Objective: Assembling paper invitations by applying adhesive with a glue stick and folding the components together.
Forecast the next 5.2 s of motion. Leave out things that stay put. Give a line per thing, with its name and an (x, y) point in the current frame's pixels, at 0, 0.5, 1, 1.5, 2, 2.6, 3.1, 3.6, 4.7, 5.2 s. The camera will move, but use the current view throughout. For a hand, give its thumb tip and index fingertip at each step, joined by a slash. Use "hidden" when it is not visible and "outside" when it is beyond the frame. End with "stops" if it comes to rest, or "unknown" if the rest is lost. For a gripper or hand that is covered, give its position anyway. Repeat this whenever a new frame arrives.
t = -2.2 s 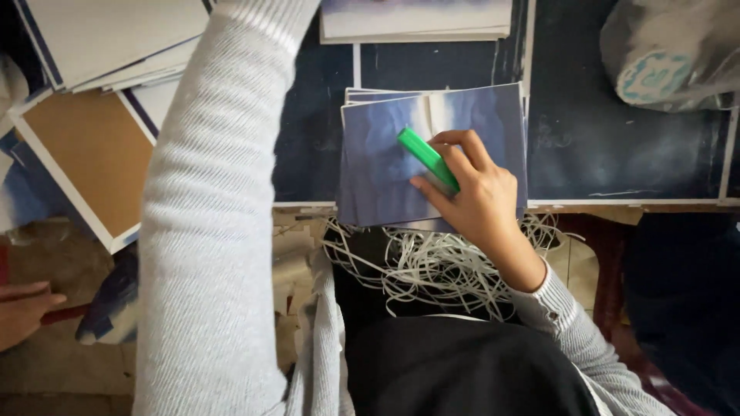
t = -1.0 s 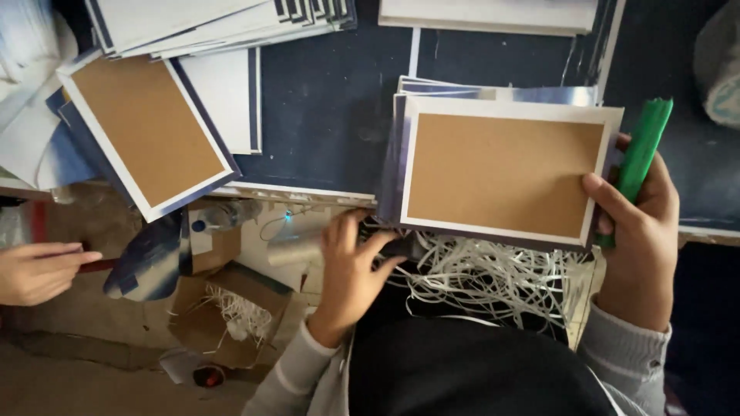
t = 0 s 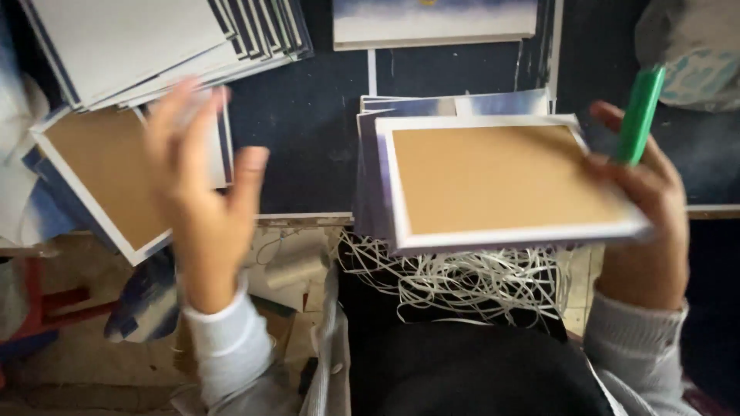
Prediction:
green plastic stick tool: (638, 121) (646, 76) (582, 130) (650, 129) (415, 215) (614, 212) (562, 269) (651, 249) outside outside
blue invitation cover with brown back: (504, 181) (585, 83) (465, 155) (477, 164) stops
blue and white gatefold insert: (127, 37) (127, 37) (127, 37) (77, 17) (518, 70) (515, 231) (50, 154) (440, 164) (654, 106) (574, 235)
white tape backing strip: hidden hidden hidden hidden hidden (498, 206) (422, 186) hidden hidden hidden
left hand: (235, 135)/(201, 93) (426, 90)/(420, 69) (288, 125)/(297, 93) (28, 75)/(2, 74) (408, 183)/(388, 139) (448, 220)/(455, 197) outside (472, 271)/(507, 263) (461, 241)/(491, 162) (463, 239)/(537, 175)
right hand: (591, 171)/(598, 124) (653, 96)/(611, 89) (548, 160)/(563, 138) (617, 129)/(646, 132) (431, 199)/(429, 182) (526, 262)/(543, 243) (542, 289)/(557, 294) (603, 303)/(600, 221) outside (697, 253)/(705, 155)

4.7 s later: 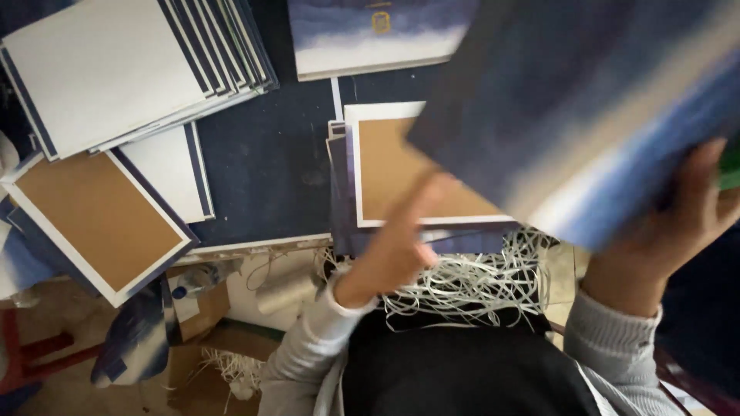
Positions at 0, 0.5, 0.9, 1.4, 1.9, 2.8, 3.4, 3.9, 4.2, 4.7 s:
green plastic stick tool: (731, 164) (681, 192) (647, 223) (615, 252) (516, 188) (508, 177) (522, 176) (512, 174) (510, 173) (505, 170)
blue invitation cover with brown back: (405, 171) (405, 171) (444, 154) (413, 184) (413, 184) hidden hidden hidden hidden hidden
blue and white gatefold insert: (590, 116) (528, 243) (486, 234) (445, 225) (422, 157) (421, 149) (415, 161) (422, 156) (419, 158) (412, 169)
left hand: (427, 258)/(452, 177) (432, 254)/(489, 190) (445, 202)/(450, 157) (344, 251)/(355, 254) (336, 195)/(337, 221) (337, 190)/(337, 210) (345, 184)/(340, 207) (346, 190)/(342, 209) (346, 186)/(341, 206) (340, 189)/(330, 221)
right hand: (711, 151)/(724, 131) (644, 246)/(640, 157) unknown

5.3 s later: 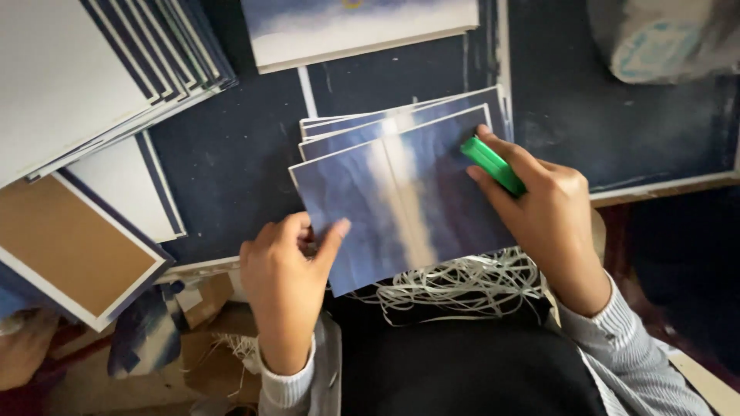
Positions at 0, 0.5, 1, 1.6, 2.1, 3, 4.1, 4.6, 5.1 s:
green plastic stick tool: (494, 166) (559, 186) (533, 180) (475, 105) (433, 199) (285, 157) (437, 219) (453, 222) (712, 130)
blue and white gatefold insert: (400, 199) (402, 196) (396, 189) (413, 197) (418, 186) (398, 229) (410, 193) (421, 172) (465, 154)
left hand: (345, 226)/(314, 235) (356, 232)/(308, 227) (356, 229)/(308, 223) (375, 237)/(310, 245) (354, 231)/(317, 240) (361, 264)/(296, 250) (311, 231)/(305, 208) (425, 236)/(375, 166) (434, 246)/(407, 174)
right hand: (474, 171)/(485, 131) (506, 213)/(514, 202) (494, 211)/(524, 206) (493, 114)/(478, 83) (452, 204)/(430, 186) (298, 160)/(272, 140) (409, 251)/(442, 182) (426, 216)/(474, 166) (655, 133)/(730, 146)

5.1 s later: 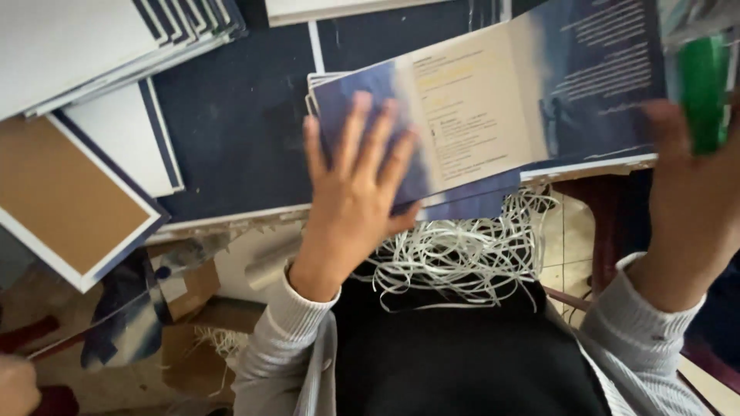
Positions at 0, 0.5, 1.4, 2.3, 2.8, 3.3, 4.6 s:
green plastic stick tool: (702, 95) (522, 85) (470, 188) (388, 48) (399, 141) (701, 136) (468, 124)
blue and white gatefold insert: (468, 116) (425, 122) (420, 123) (417, 130) (414, 122) (447, 129) (412, 136)
blue invitation cover with brown back: (347, 7) (347, 7) (347, 7) (347, 7) (347, 7) (347, 7) outside
left hand: (436, 202)/(412, 131) (458, 203)/(440, 154) (455, 200)/(421, 167) (352, 205)/(324, 202) (347, 201)/(328, 206) (389, 216)/(349, 152) outside
right hand: (649, 100)/(718, 110) (539, 128)/(530, 69) (491, 212)/(492, 216) (432, 81)/(424, 41) (427, 161)/(422, 132) outside/(685, 112) (446, 152)/(450, 127)

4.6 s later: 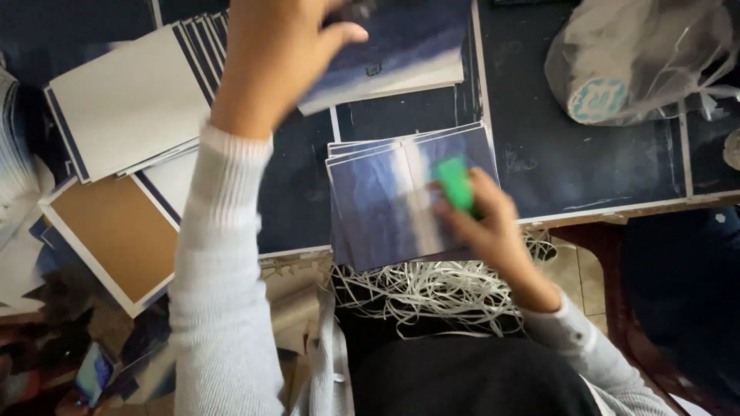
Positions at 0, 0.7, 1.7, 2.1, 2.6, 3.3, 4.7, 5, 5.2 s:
green plastic stick tool: (456, 185) (474, 209) (399, 265) (410, 266) (429, 257) (525, 278) (606, 215) (586, 244) (672, 321)
blue invitation cover with brown back: (382, 55) (434, 192) (360, 193) (360, 193) (360, 193) (360, 193) (360, 193) (360, 193) (437, 191)
blue and white gatefold insert: (129, 102) (129, 102) (442, 136) (420, 163) (431, 148) (424, 241) (336, 226) (416, 270) (482, 301)
left hand: (363, 38)/(348, 40) (159, 139)/(71, 151) (395, 206)/(372, 169) (396, 224)/(392, 218) (402, 225)/(396, 223) (395, 269)/(402, 262) (231, 206)/(214, 206) (393, 155)/(373, 153) (430, 213)/(439, 173)
right hand: (438, 207)/(442, 187) (461, 213)/(477, 196) (406, 239)/(403, 231) (399, 223)/(416, 237) (410, 228)/(426, 234) (488, 292)/(500, 280) (536, 228)/(540, 217) (520, 268)/(547, 241) (595, 322)/(618, 268)

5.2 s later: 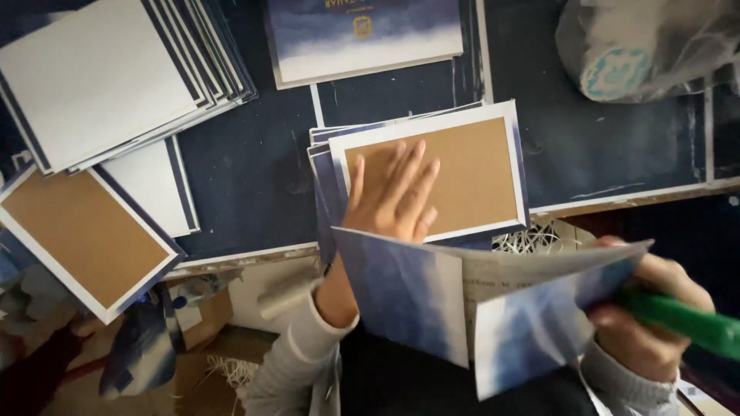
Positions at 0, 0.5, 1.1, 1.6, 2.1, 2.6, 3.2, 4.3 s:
green plastic stick tool: (682, 320) (612, 291) (516, 227) (511, 206) (509, 204) (521, 204) (517, 200) (513, 199)
blue invitation cover with brown back: (430, 179) (403, 195) (403, 195) (403, 195) hidden hidden hidden hidden
blue and white gatefold insert: (480, 306) (418, 284) (403, 214) (406, 204) (406, 201) stops
left hand: (422, 205)/(432, 162) (336, 250)/(354, 222) (325, 225)/(319, 245) (331, 218)/(326, 235) (332, 215)/(325, 229) (339, 203)/(326, 225) (341, 203)/(324, 227) (347, 209)/(330, 226)
right hand: (598, 320)/(624, 262) (530, 279)/(575, 208) (494, 210)/(511, 169) (492, 196)/(501, 156) (492, 196)/(498, 159) (499, 191)/(506, 165) (495, 189)/(504, 163) (495, 189)/(499, 158)

